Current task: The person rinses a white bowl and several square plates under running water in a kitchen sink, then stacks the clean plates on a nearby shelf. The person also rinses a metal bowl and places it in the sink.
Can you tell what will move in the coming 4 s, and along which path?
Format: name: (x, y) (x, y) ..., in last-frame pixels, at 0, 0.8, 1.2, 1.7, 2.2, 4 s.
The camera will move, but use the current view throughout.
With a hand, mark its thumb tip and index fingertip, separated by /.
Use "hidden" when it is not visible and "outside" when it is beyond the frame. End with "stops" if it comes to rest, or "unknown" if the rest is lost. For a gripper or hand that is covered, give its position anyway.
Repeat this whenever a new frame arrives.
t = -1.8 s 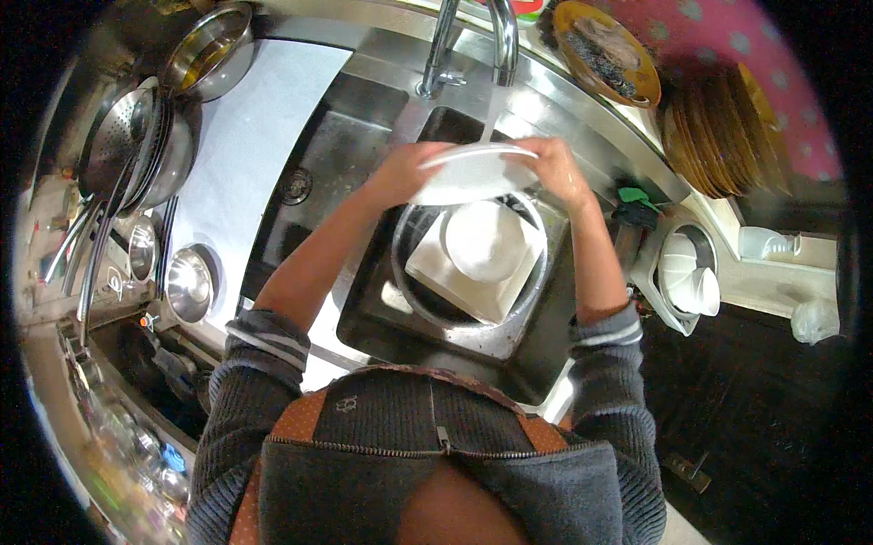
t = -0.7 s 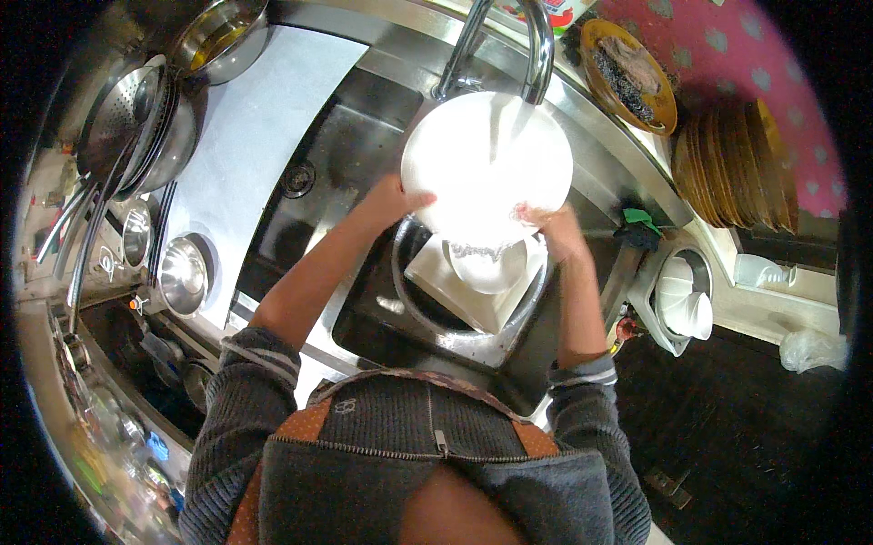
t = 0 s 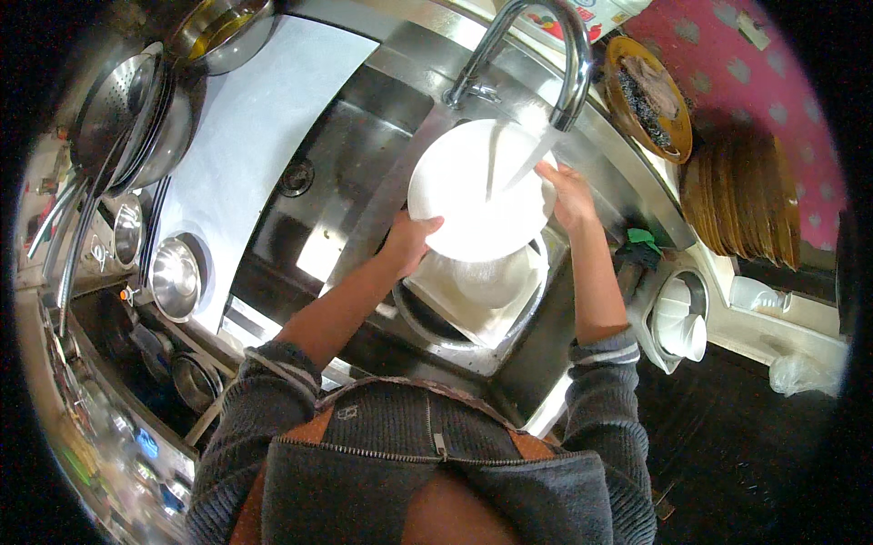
round white plate: (482, 189) (367, 201) (392, 202) (470, 208) (472, 216) (171, 443)
white bowl: (490, 279) (463, 235) (498, 221) (493, 212) (492, 240) (180, 426)
left hand: (442, 218)/(440, 204) (319, 213)/(318, 211) (347, 212)/(348, 212) (435, 215)/(441, 212) (438, 226)/(447, 227) (185, 468)/(183, 459)
right hand: (540, 160)/(535, 161) (484, 247)/(486, 243) (530, 198)/(518, 180) (523, 227)/(517, 233) (501, 107)/(487, 111) (216, 371)/(219, 363)

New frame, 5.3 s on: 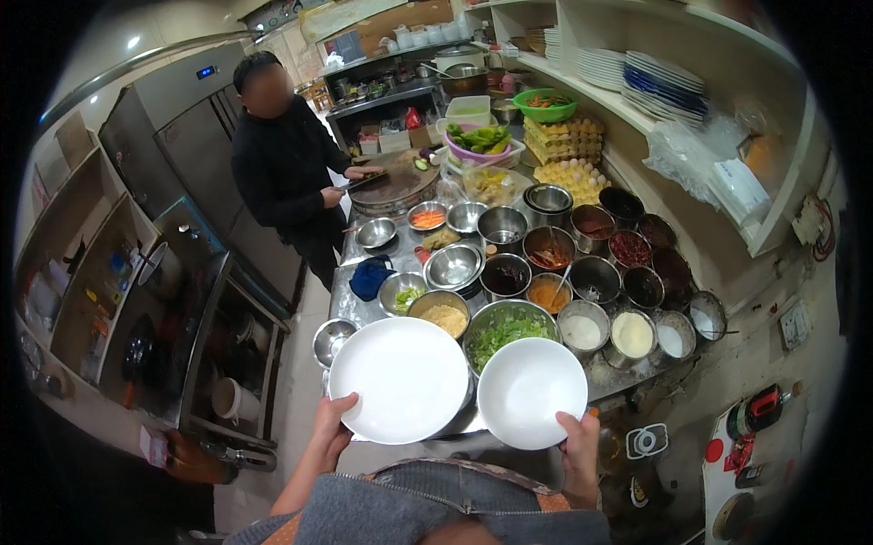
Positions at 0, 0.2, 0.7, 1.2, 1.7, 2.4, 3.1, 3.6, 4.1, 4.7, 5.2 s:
round white plate: (398, 379) (399, 365) (387, 339) (413, 329) (426, 290) (559, 96) (596, 40) (602, 51) (604, 56) hidden hidden
white bowl: (532, 392) (538, 367) (581, 363) (592, 341) (591, 330) (597, 315) (632, 296) (627, 294) (611, 292) (419, 350) (279, 373)
left hand: (355, 395)/(357, 387) (358, 387)/(361, 379) (387, 375)/(397, 370) (426, 374)/(434, 370) (412, 333)/(420, 331) (492, 106)/(496, 105) (573, 25)/(576, 30) (593, 53)/(588, 49) (533, 215)/(534, 208) (274, 415)/(276, 404) (218, 428)/(219, 420)
right hand: (562, 413)/(556, 410) (569, 390)/(563, 389) (599, 384)/(597, 384) (613, 355)/(612, 357) (614, 348)/(610, 347) (625, 333)/(619, 332) (656, 312)/(650, 314) (652, 312)/(645, 314) (640, 304)/(635, 304) (444, 361)/(447, 359) (291, 375)/(296, 379)

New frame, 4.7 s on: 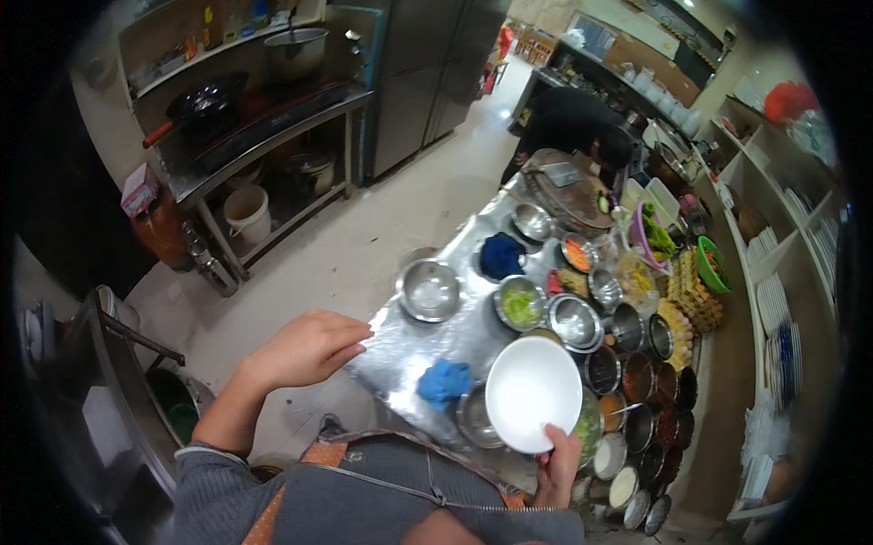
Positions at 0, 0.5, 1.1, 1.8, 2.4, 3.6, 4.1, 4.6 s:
white bowl: (533, 394) (380, 287) (367, 197) (411, 137) (416, 116) (393, 184) (412, 156) (426, 117)
left hand: (363, 354)/(371, 338) (247, 279)/(256, 268) (274, 168)/(279, 168) (363, 106)/(365, 107) (388, 87)/(391, 88) (415, 102)/(426, 105) (414, 103)/(425, 106) (447, 74)/(456, 74)
right hand: (550, 425)/(545, 420) (395, 304)/(393, 308) (370, 205)/(368, 209) (409, 135)/(406, 138) (420, 112)/(418, 117) (378, 191)/(373, 191) (402, 164)/(397, 167) (430, 120)/(426, 125)

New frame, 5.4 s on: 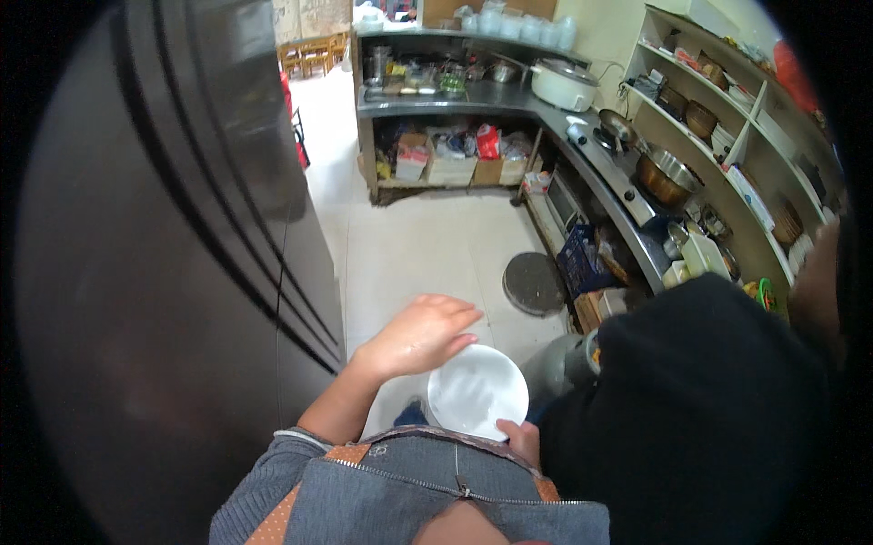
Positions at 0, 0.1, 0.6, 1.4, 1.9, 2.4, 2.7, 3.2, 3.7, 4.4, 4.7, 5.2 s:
white bowl: (477, 394) (502, 370) (551, 346) (668, 302) (795, 218) (823, 271) (818, 278) (818, 278) (818, 278) hidden hidden hidden
left hand: (473, 341)/(477, 316) (502, 302)/(512, 280) (564, 236)/(571, 232) (671, 260)/(677, 278) (798, 228)/(799, 232) (830, 270)/(829, 276) (826, 295)/(826, 301) (819, 287)/(819, 294) (686, 263)/(689, 285) (484, 360)/(478, 381) (453, 415)/(450, 435) (475, 523)/(472, 532)
right hand: (502, 418)/(496, 417) (524, 395)/(517, 395) (561, 355)/(550, 362) (667, 305)/(659, 302) (686, 324)/(679, 327) (667, 309)/(666, 314) (665, 306)/(665, 312) (650, 304)/(651, 310) (544, 293)/(547, 299) (391, 348)/(393, 355) (372, 469)/(378, 475) outside

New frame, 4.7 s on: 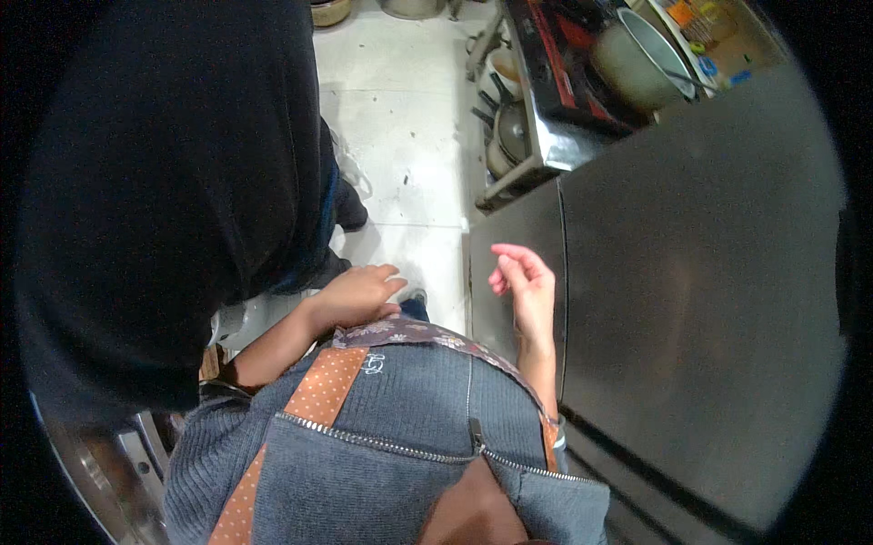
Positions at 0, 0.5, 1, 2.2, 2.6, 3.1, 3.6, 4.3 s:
left hand: (391, 308)/(398, 283) (391, 169)/(395, 159) (352, 31)/(347, 39) outside outside outside outside outside
right hand: (502, 259)/(495, 251) (400, 43)/(391, 46) outside outside outside outside outside outside

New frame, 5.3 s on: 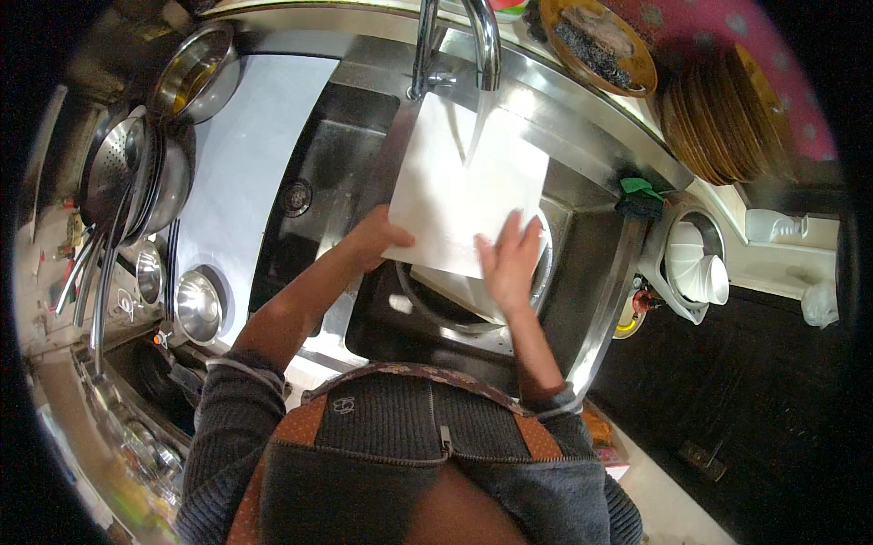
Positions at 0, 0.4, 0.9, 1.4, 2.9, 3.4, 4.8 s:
square white plate: (465, 188) (436, 218) (425, 224) (427, 227) (410, 208) (408, 210) (479, 209)
left hand: (411, 239)/(420, 222) (383, 277)/(396, 257) (380, 292)/(388, 264) (371, 293)/(378, 262) (356, 274)/(363, 247) (358, 277)/(359, 247) (407, 212)/(416, 207)
right hand: (490, 241)/(520, 220) (446, 199)/(475, 162) (458, 154)/(467, 166) (473, 172)/(477, 173) (492, 156)/(485, 145) (472, 147)/(477, 150) (522, 252)/(516, 258)

